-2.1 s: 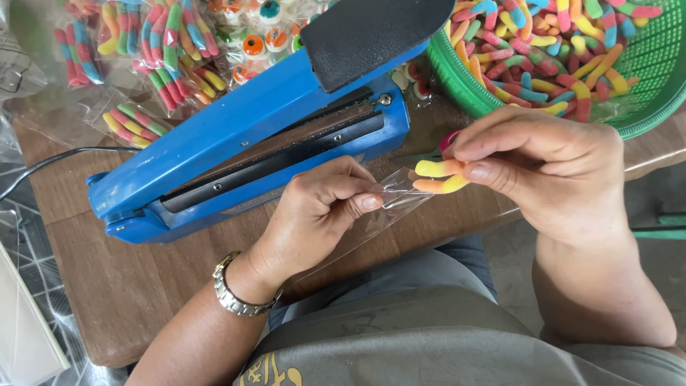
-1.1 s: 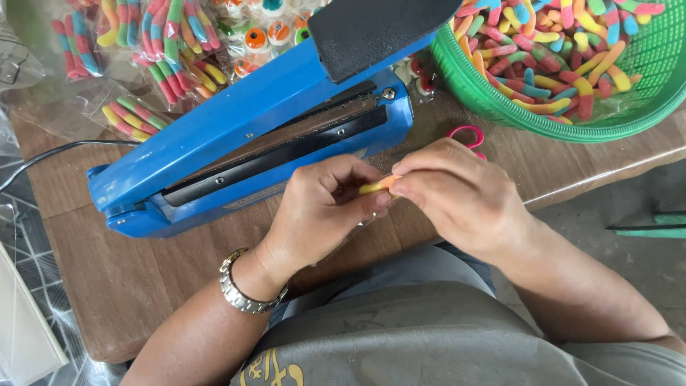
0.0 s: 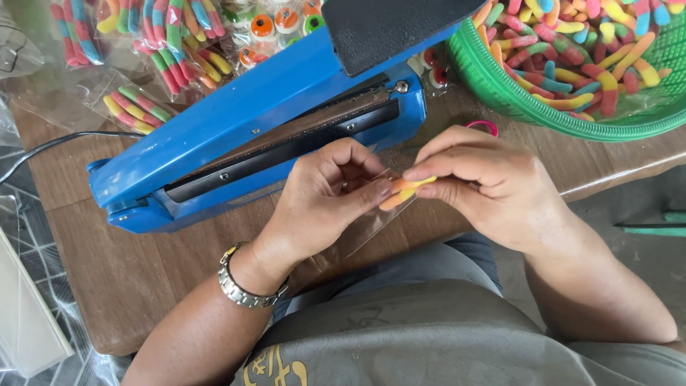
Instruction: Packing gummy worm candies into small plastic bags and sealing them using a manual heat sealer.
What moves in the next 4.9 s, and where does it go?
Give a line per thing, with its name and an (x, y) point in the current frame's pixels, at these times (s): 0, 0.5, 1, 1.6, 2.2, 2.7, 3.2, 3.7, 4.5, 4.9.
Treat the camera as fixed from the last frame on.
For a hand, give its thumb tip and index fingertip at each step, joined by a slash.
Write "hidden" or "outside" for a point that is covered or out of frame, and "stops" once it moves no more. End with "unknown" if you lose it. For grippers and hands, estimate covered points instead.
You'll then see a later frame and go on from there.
clear plastic bag: (364, 225) (389, 212) (381, 211) (373, 217) (367, 217) (369, 220) (363, 224) (375, 213) (388, 207) (382, 200)
pair of yellow-orange gummy worms: (405, 190) (401, 202) (407, 199) (409, 204) (401, 201) (404, 204) (397, 203) (398, 200) (406, 204) (406, 195)
pink-yellow gummy worm: hidden hidden hidden (466, 173) (434, 181) (435, 188) (415, 179) (417, 175) (392, 192) (385, 190)
left hand: (393, 185)/(381, 183) (391, 187)/(393, 198) (391, 186)/(387, 163) (394, 193)/(386, 185) (392, 190)/(378, 187) (391, 193)/(382, 188) (389, 190)/(372, 188) (391, 182)/(376, 184) (406, 223)/(399, 156) (404, 216)/(397, 158)
right hand: (415, 191)/(405, 175) (413, 205)/(414, 192) (591, 64)/(599, 46) (487, 158)/(490, 136) (448, 172)/(453, 162) (448, 182)/(457, 167) (439, 186)/(449, 179) (439, 174)/(449, 176) (423, 193)/(417, 191) (408, 183)/(404, 175)

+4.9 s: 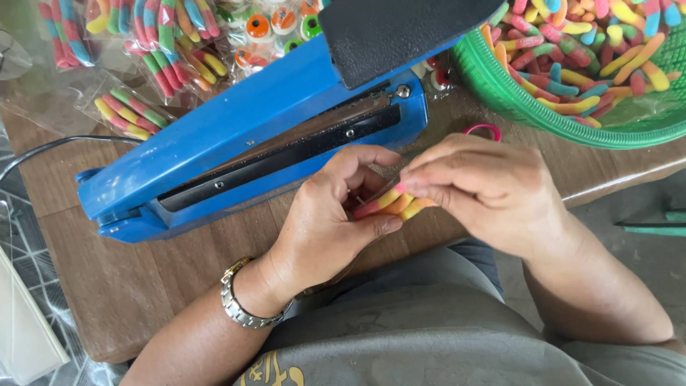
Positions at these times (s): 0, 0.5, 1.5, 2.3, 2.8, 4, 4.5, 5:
clear plastic bag: (381, 209) (375, 231) (371, 245) (392, 224) (394, 217) (410, 185) (420, 163) (430, 142)
pair of yellow-orange gummy worms: (405, 205) (401, 196) (394, 205) (409, 190) (404, 192) (402, 193) (398, 197) (395, 201)
pink-yellow gummy worm: (384, 199) (382, 190) (374, 200) (396, 185) (390, 184) (386, 191) (380, 196) (375, 201)
left hand: (403, 225)/(396, 166) (403, 220)/(387, 156) (403, 223)/(389, 154) (402, 216)/(388, 219) (404, 217)/(406, 194) (396, 213)/(406, 168) (399, 204)/(403, 155) (406, 217)/(402, 207)
right hand: (408, 194)/(403, 185) (422, 188)/(427, 174) (386, 197)/(384, 184) (416, 176)/(443, 160) (411, 174)/(412, 156) (420, 190)/(438, 194) unknown

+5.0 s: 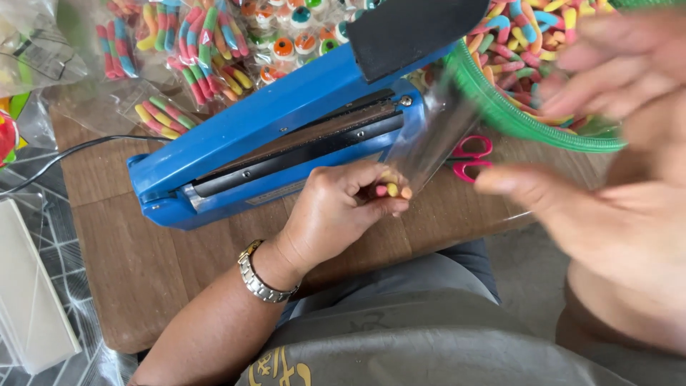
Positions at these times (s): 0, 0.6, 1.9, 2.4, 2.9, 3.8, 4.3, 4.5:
clear plastic bag: (429, 139) (429, 139) (322, 158) (322, 150) stops
pair of yellow-orange gummy worms: (399, 191) (406, 211) (332, 173) stops
pink-yellow gummy worm: (382, 191) (390, 206) (317, 177) stops
blue heat sealer with black-handled lever: (305, 104) (305, 104) (305, 104) (305, 104) (299, 118) (290, 137) stops
left hand: (408, 205)/(405, 195) (410, 204)/(390, 204) (348, 194)/(364, 211) (343, 196)/(361, 211) (344, 196)/(364, 211) (350, 200)/(357, 206) stops
right hand: (480, 184)/(597, 24) (413, 179)/(423, 167) (336, 227)/(304, 139) (368, 256)/(351, 186) unknown

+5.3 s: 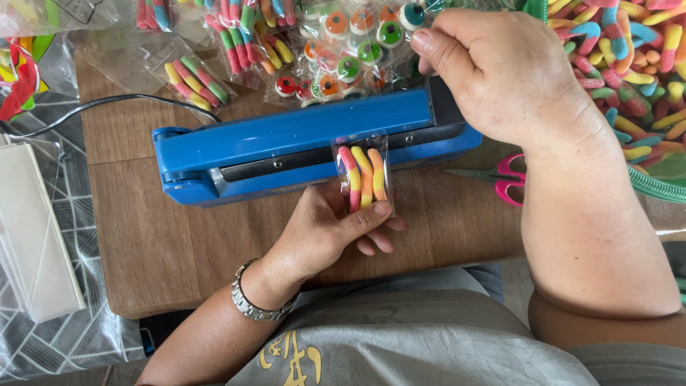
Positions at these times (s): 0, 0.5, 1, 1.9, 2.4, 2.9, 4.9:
pair of yellow-orange gummy worms: (372, 176) (372, 177) (372, 176) (371, 177) (366, 190) (370, 176) (377, 188)
pink-yellow gummy worm: (353, 177) (353, 178) (353, 178) (352, 178) (348, 182) (351, 177) (359, 190)
blue heat sealer with black-handled lever: (327, 121) (327, 123) (332, 117) (353, 100) (353, 100) (353, 100) hidden
right hand: (419, 32)/(427, 63) (424, 34)/(430, 66) (438, 15)/(494, 57) (368, 236)/(376, 123) (322, 247)/(323, 127) (389, 106)/(405, 111) unknown

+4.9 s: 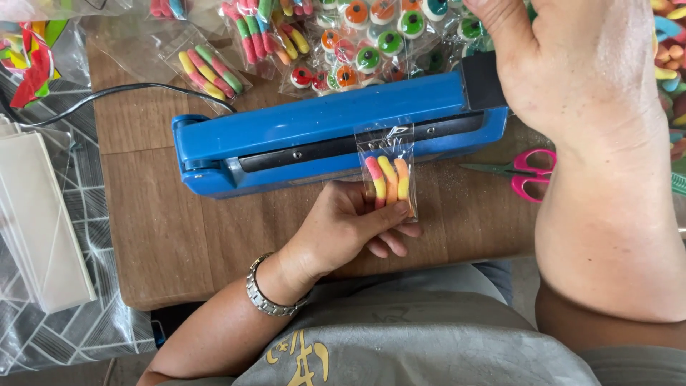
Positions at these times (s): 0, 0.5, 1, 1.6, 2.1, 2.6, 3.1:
blue heat sealer with black-handled lever: hidden (352, 113) (350, 112) (351, 113) (350, 116) (348, 116) (370, 88)
left hand: (407, 206)/(410, 212) (409, 208)/(411, 208) (409, 208)/(406, 202) stops

